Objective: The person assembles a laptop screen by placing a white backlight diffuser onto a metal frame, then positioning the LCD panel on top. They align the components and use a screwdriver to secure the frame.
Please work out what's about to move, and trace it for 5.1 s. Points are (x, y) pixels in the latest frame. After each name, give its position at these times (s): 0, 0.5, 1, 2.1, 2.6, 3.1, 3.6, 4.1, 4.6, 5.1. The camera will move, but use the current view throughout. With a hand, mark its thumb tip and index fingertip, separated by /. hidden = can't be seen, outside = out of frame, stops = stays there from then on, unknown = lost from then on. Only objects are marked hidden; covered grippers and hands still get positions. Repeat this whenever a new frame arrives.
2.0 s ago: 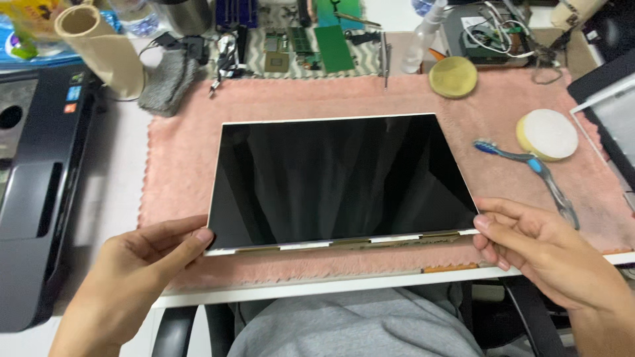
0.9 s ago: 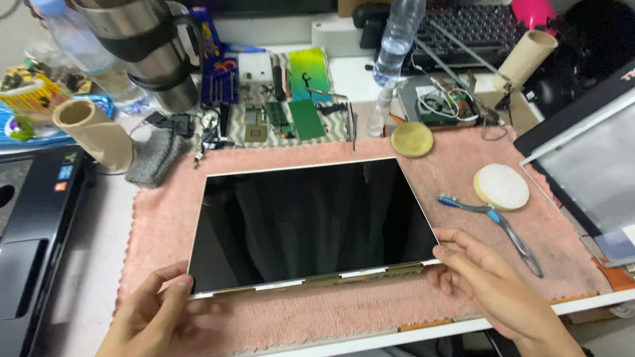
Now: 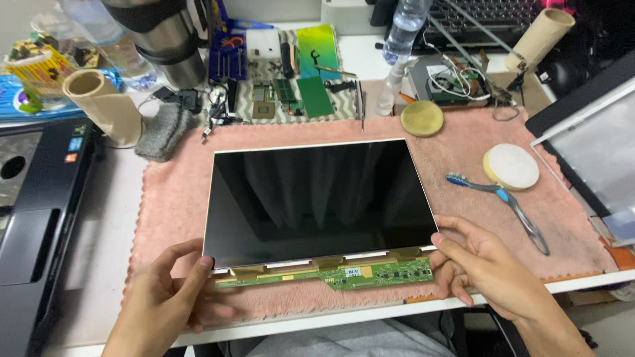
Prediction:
left hand: (209, 265)/(209, 250) (202, 264)/(192, 253) (227, 275)/(210, 253) (288, 198)/(265, 154) (288, 197)/(267, 157) (289, 199)/(268, 157) (320, 203)/(309, 154) (289, 198)/(258, 155) (250, 208)/(234, 163) (352, 198)/(336, 159)
right hand: (435, 243)/(428, 225) (459, 238)/(452, 211) (438, 239)/(428, 215) (379, 183)/(382, 144) (384, 177)/(394, 147) (388, 170)/(398, 151) (318, 192)/(308, 154) (364, 181)/(370, 144) (384, 175)/(377, 149) (370, 185)/(352, 158)

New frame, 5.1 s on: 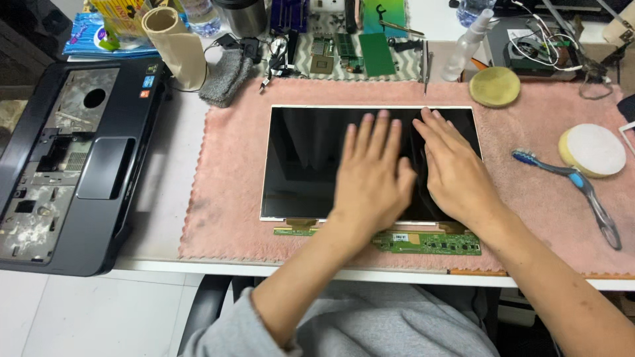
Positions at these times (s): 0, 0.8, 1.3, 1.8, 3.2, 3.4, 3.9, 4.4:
thin metal screen frame with labelled plastic flap: (628, 137) (628, 137) (628, 137) outside (504, 58) (445, 81) (395, 104) (385, 155)
right hand: (430, 156)/(414, 125) (485, 161)/(499, 128) outside outside outside (611, 197)/outside (600, 215)/(593, 164) (514, 239)/(512, 205)

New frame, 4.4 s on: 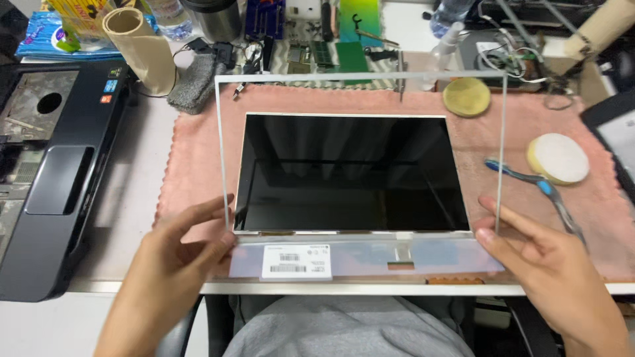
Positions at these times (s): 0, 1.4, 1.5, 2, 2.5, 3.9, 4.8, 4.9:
thin metal screen frame with labelled plastic flap: (360, 159) (343, 167) (337, 168) (343, 166) (354, 159) (353, 156) (361, 157) (361, 157)
left hand: (232, 243)/(234, 208) (235, 262)/(220, 210) (236, 262)/(216, 209) (246, 261)/(222, 206) (227, 242)/(220, 205) (235, 249)/(225, 216) (242, 243)/(229, 217) (242, 241)/(232, 218)
right hand: (483, 241)/(482, 207) (465, 250)/(461, 221) (462, 250)/(456, 222) (470, 249)/(461, 223) (480, 243)/(471, 220) (483, 238)/(487, 212) (487, 239)/(495, 214) (486, 238)/(495, 214)

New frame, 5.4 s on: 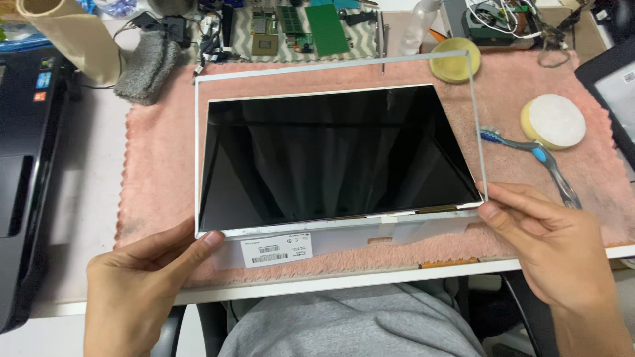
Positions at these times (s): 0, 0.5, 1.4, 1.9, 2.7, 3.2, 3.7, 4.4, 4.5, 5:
thin metal screen frame with labelled plastic flap: (337, 146) (335, 147) (332, 153) (332, 152) (330, 155) (325, 157) (327, 156) (328, 155) (327, 155) (327, 146)
left hand: (216, 242)/(200, 225) (220, 242)/(200, 227) (216, 244)/(199, 226) (201, 240)/(205, 223) (186, 226)/(189, 232) (193, 214)/(199, 222) (189, 214)/(195, 194) (194, 184)/(192, 208) (192, 182)/(200, 194) (183, 167)/(184, 200)
right hand: (483, 218)/(486, 193) (488, 223)/(488, 192) (485, 214)/(480, 187) (484, 202)/(476, 179) (479, 189)/(469, 186) (464, 184)/(471, 198) (460, 173)/(465, 188) (463, 166)/(460, 167) (462, 167)/(458, 166) (468, 168)/(464, 164)

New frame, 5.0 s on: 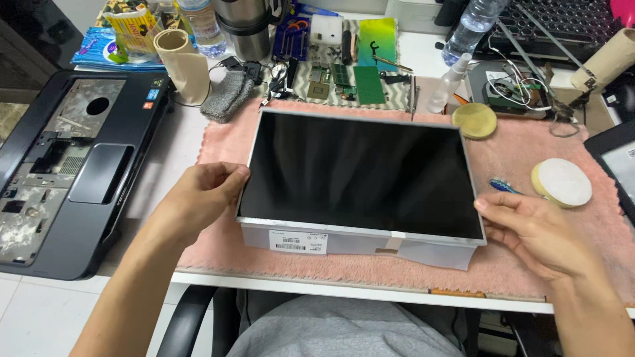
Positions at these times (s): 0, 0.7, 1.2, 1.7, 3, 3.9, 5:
black LCD panel with green circuit board: (361, 175) (377, 158) (378, 163) (371, 170) (381, 150) (362, 124) (384, 174)
thin metal screen frame with labelled plastic flap: (361, 175) (377, 158) (378, 163) (371, 170) (381, 150) (362, 124) (385, 172)
left hand: (247, 173)/(242, 198) (239, 171)/(242, 171) (215, 141)/(209, 134) (166, 129)/(173, 132) (296, 121)/(296, 124) (464, 119)/(445, 119) (271, 156)/(276, 136)
right hand: (483, 212)/(480, 209) (500, 204)/(503, 207) (551, 182)/(557, 178) (596, 161)/(597, 154) (455, 187)/(446, 156) (534, 151)/(528, 137) (530, 194)/(536, 172)

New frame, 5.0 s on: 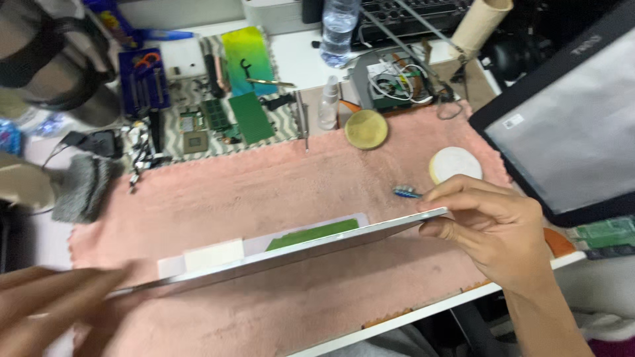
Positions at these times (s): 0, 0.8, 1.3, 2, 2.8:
black LCD panel with green circuit board: (278, 263) (287, 251) (286, 315) (296, 269) (276, 342)
thin metal screen frame with labelled plastic flap: (278, 260) (286, 248) (286, 315) (296, 269) (276, 337)
left hand: (145, 281)/(143, 253) (112, 331)/(101, 319) (137, 345)/(138, 334) (128, 288)/(137, 248) (137, 323)/(154, 298)
right hand: (423, 234)/(423, 212) (418, 222)/(423, 213) (446, 270)/(426, 252) (428, 230)/(428, 229) (411, 256)/(398, 239)

